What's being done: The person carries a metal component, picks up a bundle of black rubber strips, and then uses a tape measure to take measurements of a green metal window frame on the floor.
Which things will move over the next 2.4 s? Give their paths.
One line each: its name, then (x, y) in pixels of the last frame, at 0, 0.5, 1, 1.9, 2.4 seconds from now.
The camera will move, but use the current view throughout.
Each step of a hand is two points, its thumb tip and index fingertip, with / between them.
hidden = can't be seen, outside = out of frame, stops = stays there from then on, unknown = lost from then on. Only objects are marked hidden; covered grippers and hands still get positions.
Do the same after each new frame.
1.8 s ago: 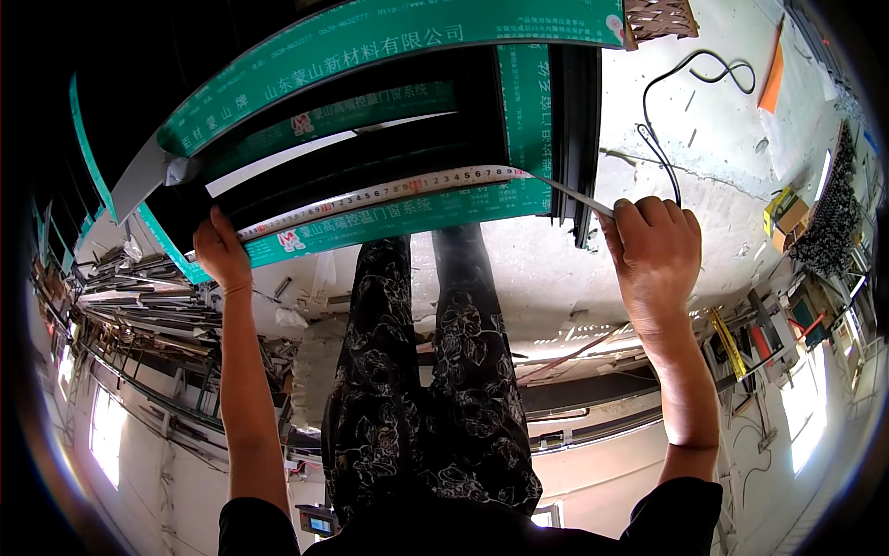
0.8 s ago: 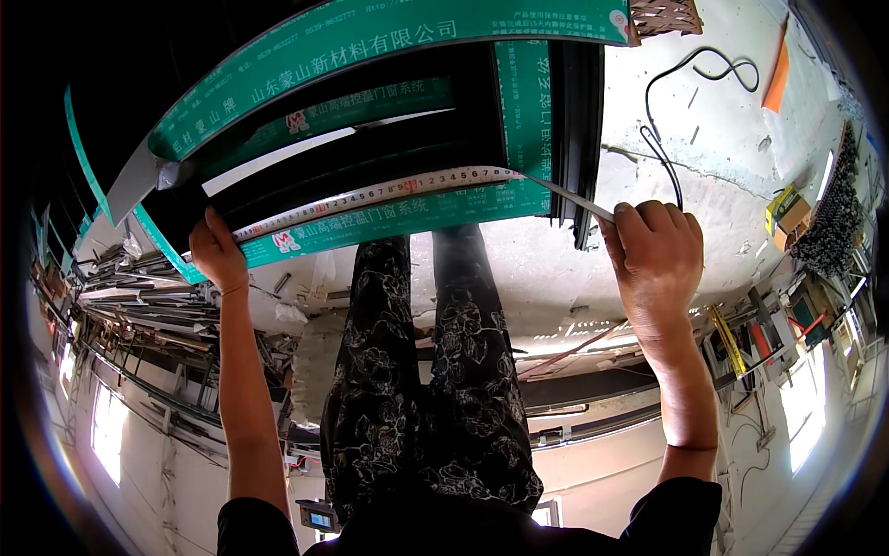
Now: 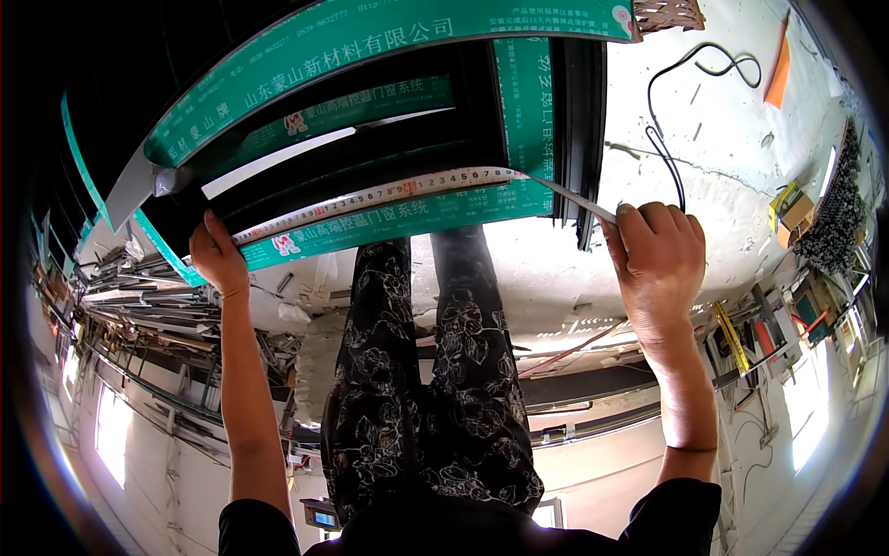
tape measure: (421, 183) (421, 184) (420, 184) (415, 184) (346, 275)
left hand: (210, 214)/(218, 221) (210, 214)/(218, 221) (210, 215)/(218, 220) (215, 211)/(223, 224) (246, 213)/(246, 238)
right hand: (607, 225)/(632, 235) (607, 225)/(631, 235) (611, 226)/(628, 227) (610, 226)/(632, 242) (450, 317)/(479, 324)

